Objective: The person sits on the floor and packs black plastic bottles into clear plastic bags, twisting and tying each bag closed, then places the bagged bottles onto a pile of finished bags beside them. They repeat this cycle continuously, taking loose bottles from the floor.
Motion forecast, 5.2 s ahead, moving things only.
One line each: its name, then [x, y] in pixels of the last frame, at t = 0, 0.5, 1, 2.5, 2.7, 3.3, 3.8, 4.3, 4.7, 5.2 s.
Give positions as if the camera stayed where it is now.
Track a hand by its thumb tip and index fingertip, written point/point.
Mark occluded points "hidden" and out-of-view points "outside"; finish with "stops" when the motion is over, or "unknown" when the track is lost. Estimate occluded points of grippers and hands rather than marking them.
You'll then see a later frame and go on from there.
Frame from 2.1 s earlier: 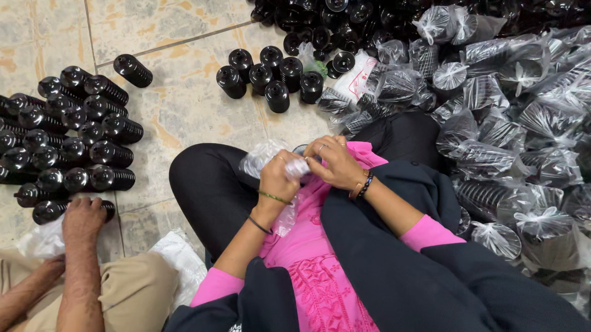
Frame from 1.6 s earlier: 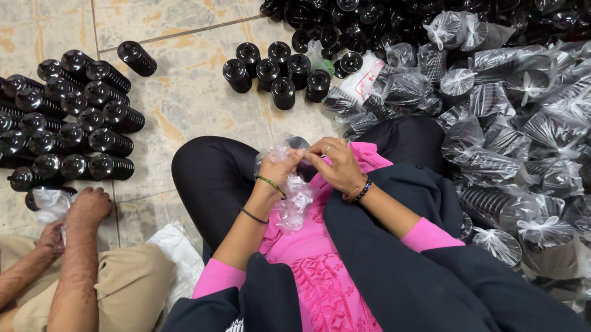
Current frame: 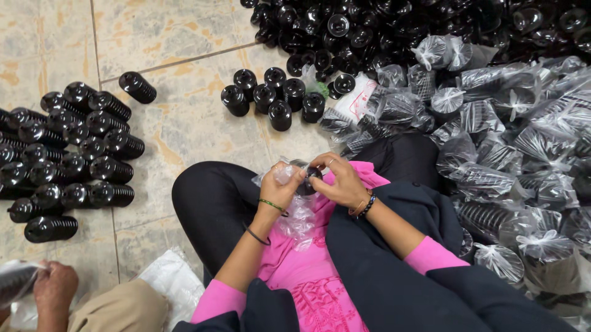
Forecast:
bunch of clear plastic bags: [292, 203] [290, 192] [285, 187] [288, 194] [286, 179] [291, 164] [291, 153] [298, 175] [298, 180] [297, 188]
bagged black ribbed bottle: [307, 178] [304, 173] [313, 187] [347, 142] [481, 97] [485, 83] stops
black ribbed plastic bottle: [313, 107] [313, 107] [313, 107] [313, 107] [313, 107] [313, 107] [308, 123] [303, 142] stops
left hand: [302, 171]/[298, 174] [304, 175]/[298, 176] [303, 184]/[304, 176] [290, 146]/[293, 149] [276, 128]/[286, 133] [282, 135]/[286, 139] [282, 130]/[293, 129] [296, 152]/[294, 158] [296, 154]/[295, 161] [296, 161]/[303, 172]
right hand: [314, 179]/[315, 168] [308, 175]/[315, 175] [312, 174]/[314, 174] [373, 116]/[368, 122] [485, 84]/[487, 86] [306, 114]/[314, 95] [307, 139]/[305, 133] [307, 154]/[304, 152] [309, 160]/[307, 160] [314, 154]/[315, 163]

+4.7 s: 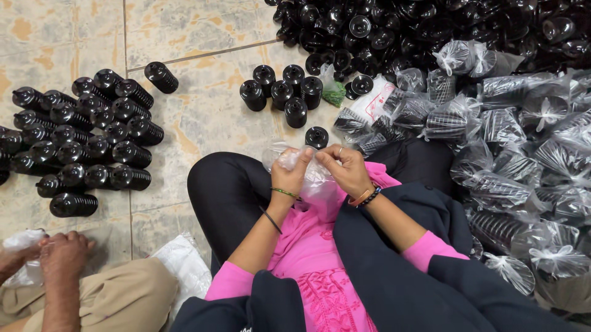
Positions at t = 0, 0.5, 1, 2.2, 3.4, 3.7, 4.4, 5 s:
bunch of clear plastic bags: [307, 177] [306, 185] [295, 210] [292, 163] [297, 205] [301, 196] [272, 176] [291, 203]
black ribbed plastic bottle: [316, 139] [316, 139] [316, 139] [316, 168] [323, 184] [321, 179] [319, 172] [309, 166]
left hand: [308, 151]/[307, 158] [308, 158]/[314, 169] [289, 182]/[289, 188] [309, 134]/[311, 141] [320, 172]/[309, 175] [316, 170]/[309, 173] [315, 178]/[310, 173] [310, 163]/[305, 167]
right hand: [320, 158]/[319, 158] [326, 152]/[326, 161] [338, 184]/[339, 187] [332, 134]/[332, 140] [323, 184]/[317, 167] [321, 173]/[328, 173] [325, 176]/[325, 172] [327, 165]/[328, 164]

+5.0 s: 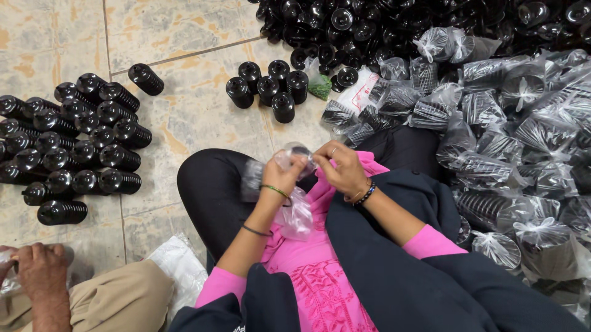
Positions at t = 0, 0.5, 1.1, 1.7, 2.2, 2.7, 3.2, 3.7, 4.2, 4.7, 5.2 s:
bunch of clear plastic bags: [284, 198] [284, 196] [281, 178] [270, 159] [287, 192] [284, 182] [286, 162] [293, 168] [300, 153] [300, 159] [288, 180]
black ribbed plastic bottle: [300, 160] [307, 167] [310, 172] [312, 170] [311, 158] [338, 134] [524, 81] [518, 104] stops
black ribbed plastic bottle: [297, 86] [297, 86] [297, 86] [297, 86] [297, 86] [297, 86] [297, 86] [299, 93] [301, 105] [303, 119] [307, 137]
left hand: [301, 157]/[297, 161] [306, 160]/[306, 164] [302, 165]/[299, 165] [305, 172]/[309, 166] [304, 156]/[300, 159] [296, 139]/[295, 145] [265, 127]/[276, 132] [269, 122]/[281, 131] [272, 119]/[289, 123] [279, 126]/[292, 127] [299, 144]/[298, 142]
right hand: [318, 157]/[318, 156] [313, 168]/[312, 162] [311, 166]/[311, 162] [313, 166]/[315, 163] [311, 165]/[312, 157] [355, 121]/[352, 122] [499, 96]/[504, 89] [302, 96]/[295, 89] [314, 135]/[309, 126] [306, 149]/[307, 135] [311, 145]/[308, 147]

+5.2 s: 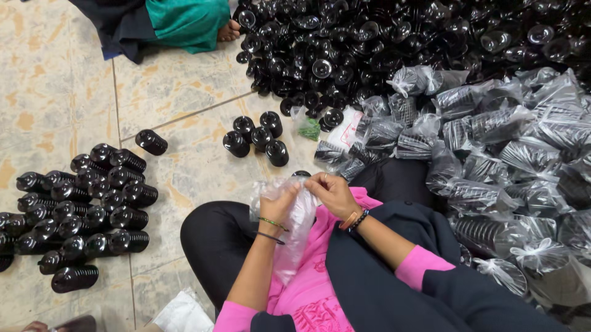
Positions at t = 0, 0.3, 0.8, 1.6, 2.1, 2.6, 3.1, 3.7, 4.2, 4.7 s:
bunch of clear plastic bags: [291, 221] [290, 218] [292, 224] [295, 249] [289, 211] [293, 213] [293, 208] [280, 225] [268, 225] [275, 220]
black ribbed plastic bottle: [301, 177] [301, 177] [301, 177] [301, 177] [301, 177] [300, 182] [301, 176] [303, 194] [313, 188] [311, 198]
left hand: [297, 185]/[296, 184] [294, 182]/[295, 189] [297, 187]/[295, 207] [289, 212]/[288, 223] [289, 178]/[287, 182] [293, 187]/[287, 189] [290, 179]/[286, 183] [286, 176]/[292, 174] [291, 197]/[286, 193] [287, 190]/[286, 191]
right hand: [309, 185]/[307, 187] [308, 185]/[306, 189] [309, 184]/[309, 195] [324, 198]/[324, 204] [306, 170]/[311, 171] [306, 180]/[307, 185] [307, 187]/[305, 175] [315, 172]/[309, 175] [327, 180]/[332, 181] [331, 182]/[330, 178]

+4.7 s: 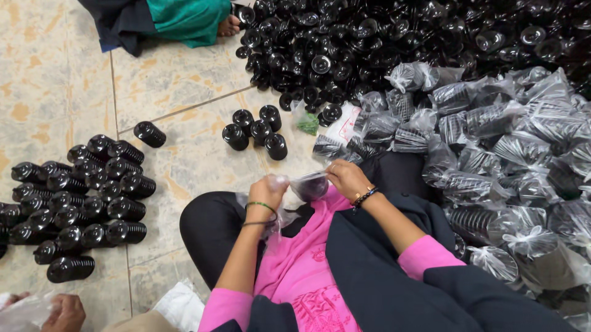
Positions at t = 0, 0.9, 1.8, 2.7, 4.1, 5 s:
bunch of clear plastic bags: [272, 214] [293, 221] [269, 208] [277, 225] [273, 193] [275, 193]
black ribbed plastic bottle: [310, 186] [310, 200] [312, 203] [301, 187] [315, 213] [310, 172]
left hand: [285, 184]/[284, 185] [303, 194]/[296, 194] [305, 196]/[301, 194] [290, 181]/[291, 185] [305, 199]/[303, 194] [296, 183]/[292, 182]
right hand: [329, 177]/[328, 173] [310, 200]/[305, 190] [312, 191]/[314, 188] [316, 193]/[315, 192] [318, 192]/[318, 191] [322, 169]/[322, 165]

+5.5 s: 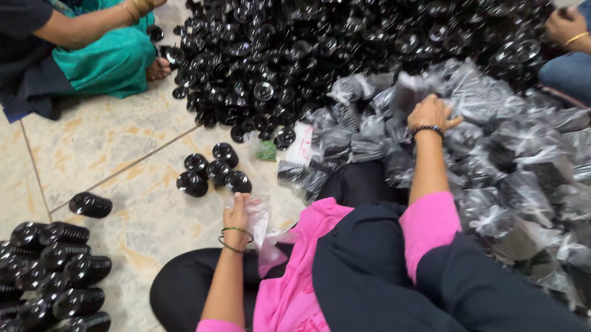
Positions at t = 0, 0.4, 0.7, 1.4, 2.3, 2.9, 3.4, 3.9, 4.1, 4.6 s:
bunch of clear plastic bags: [262, 235] [285, 246] [286, 249] [272, 225] [293, 282] [275, 237] [278, 227] [259, 259] [267, 245] [287, 260]
black ribbed plastic bottle: [413, 97] [369, 105] stops
black ribbed plastic bottle: [225, 155] [225, 155] [232, 156] hidden [275, 203] [278, 207] [274, 200] [285, 217] [280, 221] [292, 237]
left hand: [239, 193]/[251, 195] [267, 201]/[270, 206] [274, 208]/[275, 218] [251, 198]/[258, 198] [271, 248]/[272, 265] [265, 199]/[267, 201] [253, 191]/[258, 198] [267, 227]/[262, 230] [261, 208]/[263, 218] [288, 223]/[283, 222]
right hand: [419, 106]/[430, 101] [267, 150]/[266, 135] [240, 165]/[222, 154] [275, 205]/[273, 203] [303, 226]/[303, 228] [280, 196]/[285, 196] [275, 193]/[271, 183] [307, 208]/[314, 205] [300, 220]/[302, 216] [286, 213]/[282, 209]

